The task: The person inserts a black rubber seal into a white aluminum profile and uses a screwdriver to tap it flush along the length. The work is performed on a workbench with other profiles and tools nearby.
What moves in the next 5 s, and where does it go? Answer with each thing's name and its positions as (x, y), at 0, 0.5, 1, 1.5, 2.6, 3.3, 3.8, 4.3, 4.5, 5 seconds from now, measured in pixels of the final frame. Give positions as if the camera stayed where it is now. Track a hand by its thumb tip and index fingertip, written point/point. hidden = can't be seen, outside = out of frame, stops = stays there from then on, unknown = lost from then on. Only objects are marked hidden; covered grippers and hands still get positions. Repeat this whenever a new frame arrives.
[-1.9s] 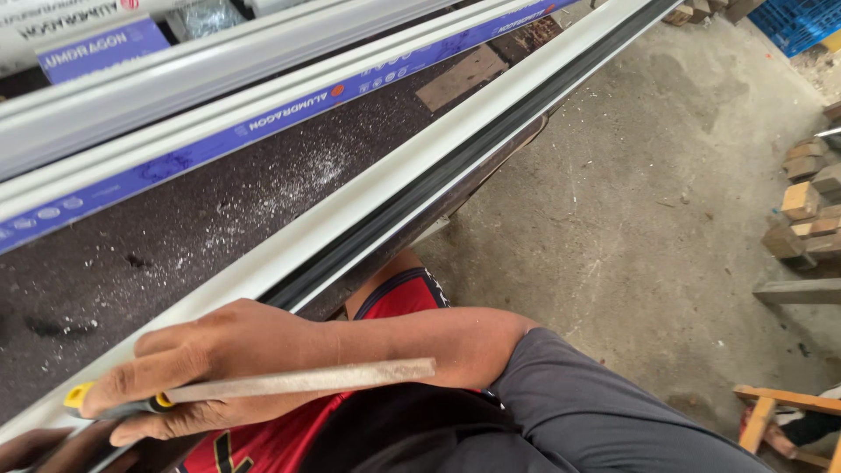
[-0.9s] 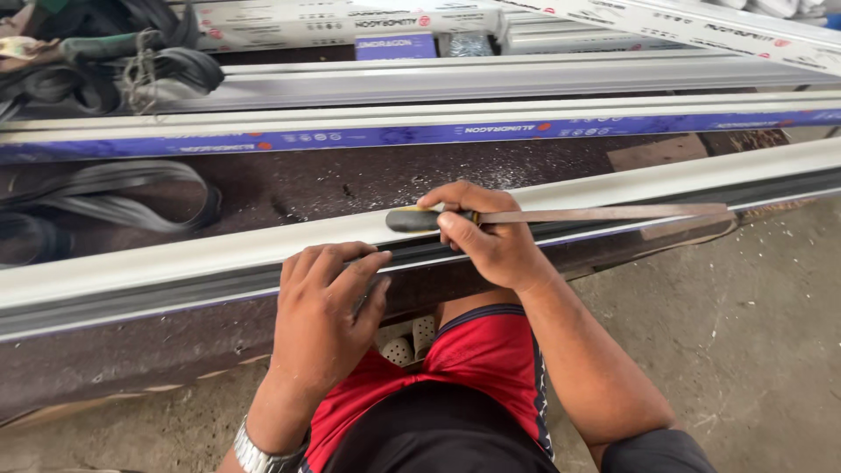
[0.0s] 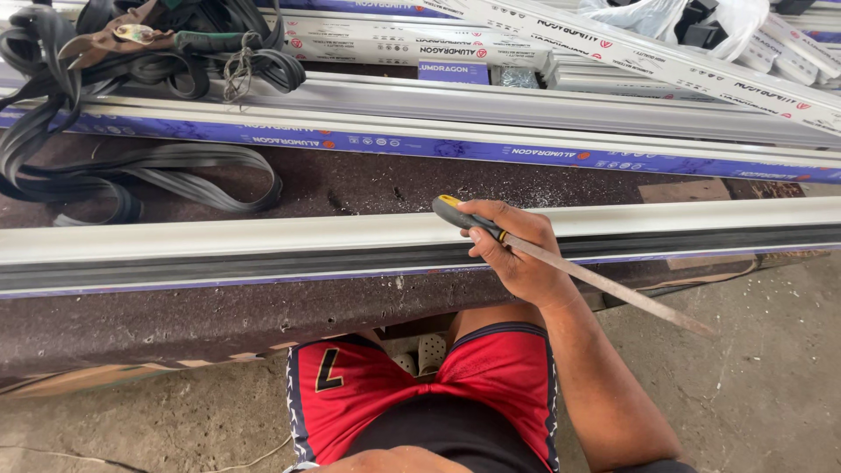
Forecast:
metal file with black and yellow handle: (572, 268) (561, 283) (588, 258) (585, 259) (573, 262) (585, 235) (607, 232) (596, 207) (604, 185) (599, 169)
white aluminum profile with black rubber seal: (420, 244) (425, 247) (446, 243) (455, 241) (457, 242) (448, 241) (444, 240) (448, 243) (442, 242) (442, 241)
left hand: (471, 461)/(483, 431) (468, 417)/(473, 393) (443, 258)/(438, 253) (444, 250)/(440, 252) (433, 253)/(433, 252) (419, 253)/(419, 252) (419, 253)/(418, 251) (418, 256)/(419, 255) (414, 253)/(418, 252) (409, 257)/(418, 250)
right hand: (471, 229)/(461, 207) (464, 237)/(459, 212) (483, 228)/(473, 203) (485, 224)/(474, 203) (486, 230)/(469, 201) (481, 224)/(476, 207) (497, 217)/(493, 203) (494, 218)/(498, 208) (492, 220)/(497, 213) (495, 219)/(492, 215)

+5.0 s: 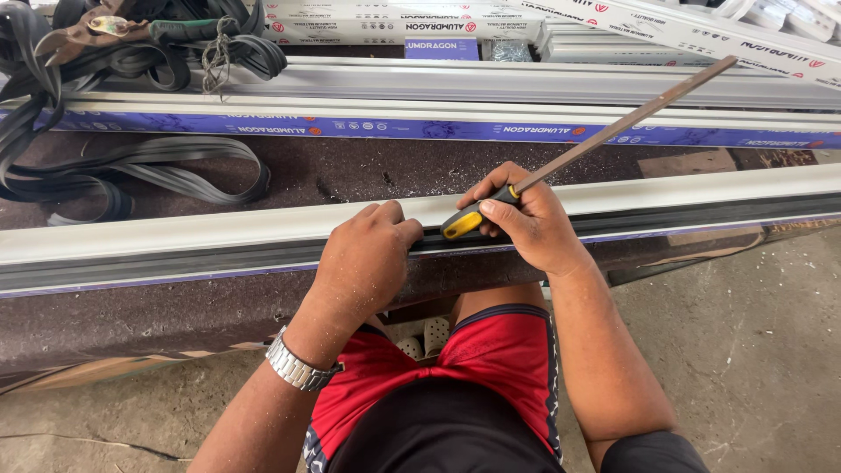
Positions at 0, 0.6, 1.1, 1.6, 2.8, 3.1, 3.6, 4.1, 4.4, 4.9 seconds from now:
metal file with black and yellow handle: (589, 145) (572, 139) (570, 136) (574, 138) (589, 209) (585, 153) (602, 160) (586, 190) (601, 177) (580, 192)
white aluminum profile with black rubber seal: (431, 227) (436, 228) (437, 226) (427, 229) (413, 231) (410, 230) (413, 224) (401, 228) (407, 228) (400, 231)
left hand: (399, 245)/(408, 238) (417, 243)/(417, 236) (414, 236)/(418, 233) (406, 245)/(401, 238) (395, 249)/(392, 245) (395, 247)/(391, 242) (362, 264)/(362, 237) stops
right hand: (483, 203)/(482, 199) (484, 205)/(480, 203) (480, 204)/(480, 203) (481, 210)/(478, 209) (476, 213)/(473, 212) (454, 215)/(456, 219) (474, 208)/(469, 207) (453, 223)/(450, 221) (456, 220)/(450, 218) (443, 229)/(435, 229)

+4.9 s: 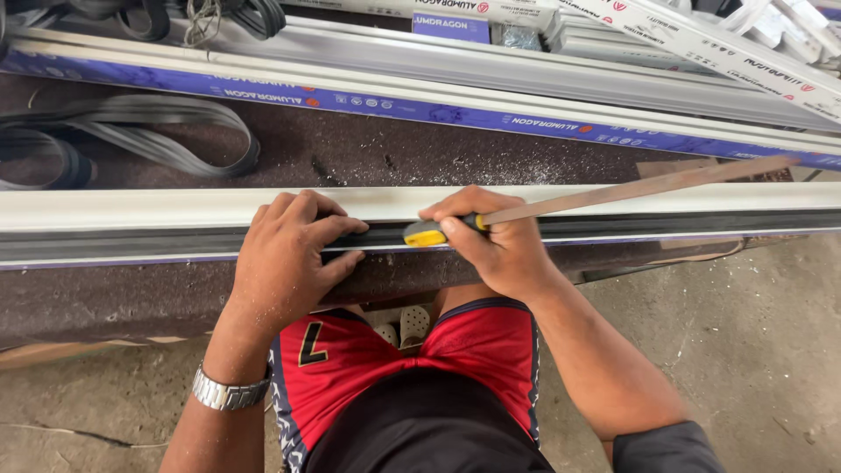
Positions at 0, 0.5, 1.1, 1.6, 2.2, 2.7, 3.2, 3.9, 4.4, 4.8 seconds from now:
metal file with black and yellow handle: (601, 196) (617, 207) (616, 167) (651, 236) (628, 182) (618, 174) (612, 171) (586, 222) (615, 231) (614, 179)
white aluminum profile with black rubber seal: (401, 217) (400, 215) (423, 220) (414, 221) (412, 222) (407, 222) (403, 225) (396, 223) (432, 224) (433, 231)
left hand: (357, 251)/(358, 222) (357, 252)/(359, 223) (408, 257)/(408, 229) (362, 261)/(361, 234) (367, 258)/(364, 229) (368, 258)/(364, 230) (369, 260)/(365, 232) (369, 263)/(366, 233) (426, 262)/(417, 235) (428, 267)/(416, 238)
right hand: (452, 220)/(442, 220) (452, 217)/(442, 216) (476, 207)/(468, 211) (515, 211)/(509, 213) (486, 209)/(483, 212) (487, 204)/(485, 213) (481, 209)/(478, 219) (456, 214)/(456, 220) (499, 211)/(501, 218) (496, 203)/(500, 211)

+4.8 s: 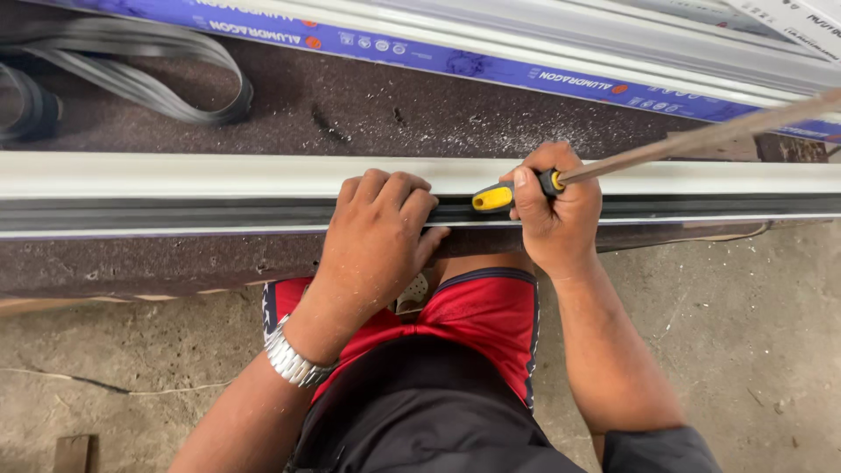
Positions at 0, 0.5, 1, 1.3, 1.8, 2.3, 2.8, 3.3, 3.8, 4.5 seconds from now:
metal file with black and yellow handle: (660, 150) (661, 190) (635, 180) (652, 166) (640, 178) (633, 194) (621, 177) (609, 175) (608, 138) (613, 182)
white aluminum profile with black rubber seal: (449, 193) (417, 190) (415, 192) (432, 191) (423, 191) (421, 187) (416, 190) (406, 192) (394, 189) (407, 201)
left hand: (441, 233)/(431, 199) (370, 233)/(370, 203) (371, 234)/(371, 204) (370, 231)/(370, 201) (369, 232)/(368, 201) (367, 228)/(369, 197) (368, 229)/(368, 198) (370, 230)/(369, 197) (369, 230)/(365, 196) (362, 242)/(344, 213)
right hand: (522, 167)/(525, 177) (541, 182)/(544, 189) (514, 176)/(518, 190) (502, 178)/(504, 193) (480, 190)/(486, 200) (499, 179)/(492, 182) (488, 173)/(486, 183) (468, 173)/(469, 183) (454, 172)/(464, 186) (489, 178)/(482, 189)

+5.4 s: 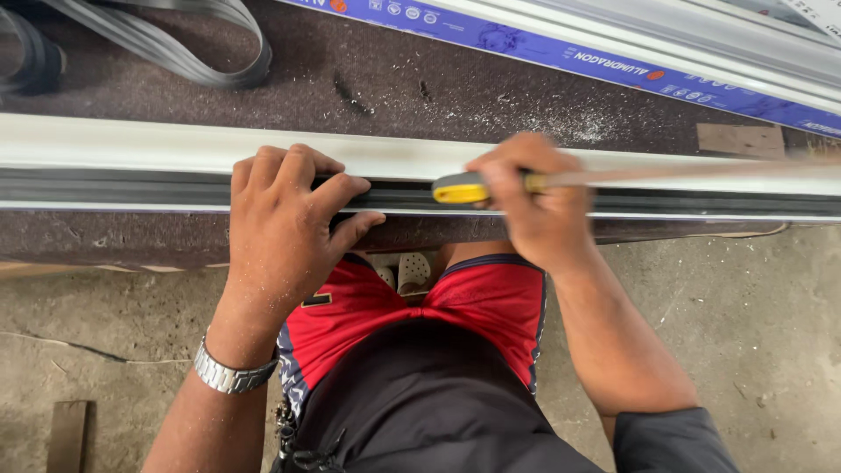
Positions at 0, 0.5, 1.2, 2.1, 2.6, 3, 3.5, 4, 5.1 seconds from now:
metal file with black and yellow handle: (637, 175) (635, 194) (636, 167) (621, 130) (620, 108) (664, 160) (663, 165) (666, 160) (628, 179)
white aluminum profile with black rubber seal: (418, 177) (409, 178) (404, 175) (389, 178) (379, 177) (421, 178) (429, 175) (433, 174) (413, 176)
left hand: (373, 220)/(357, 189) (375, 221)/(358, 189) (375, 219)/(354, 186) (375, 218)/(350, 184) (305, 224)/(286, 186) (376, 219)/(351, 184) (380, 218)/(356, 182) stops
right hand: (498, 170)/(494, 178) (479, 171)/(478, 182) (481, 149)/(475, 164) (455, 159)/(455, 171) (446, 169)/(445, 180) (527, 152)/(517, 168) (546, 157)/(540, 171) (544, 151)/(544, 168) (474, 154)/(481, 166)

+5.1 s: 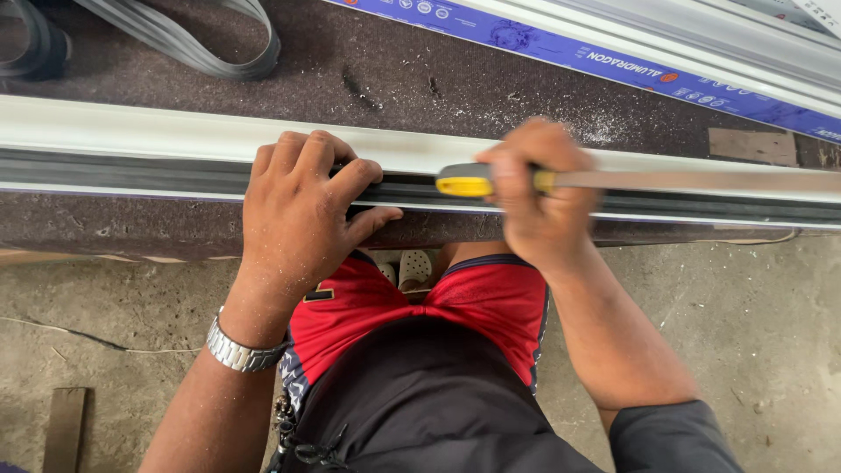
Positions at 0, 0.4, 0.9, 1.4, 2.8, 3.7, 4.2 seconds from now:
metal file with black and yellow handle: (640, 181) (633, 149) (623, 198) (628, 201) (721, 212) (748, 194) (755, 186)
white aluminum profile with black rubber seal: (420, 173) (409, 175) (393, 173) (391, 173) (468, 181) (486, 180) (495, 180)
left hand: (390, 217)/(366, 182) (393, 217)/(349, 169) (392, 217)/(356, 152) (393, 216)/(357, 151) (394, 213)/(362, 155) (391, 217)/(356, 161) (358, 212)/(350, 175)
right hand: (483, 153)/(489, 165) (473, 153)/(470, 162) (460, 168)/(458, 165) (461, 173)/(464, 170) (557, 192)/(548, 199) (571, 187)/(565, 202) (569, 188)/(555, 185)

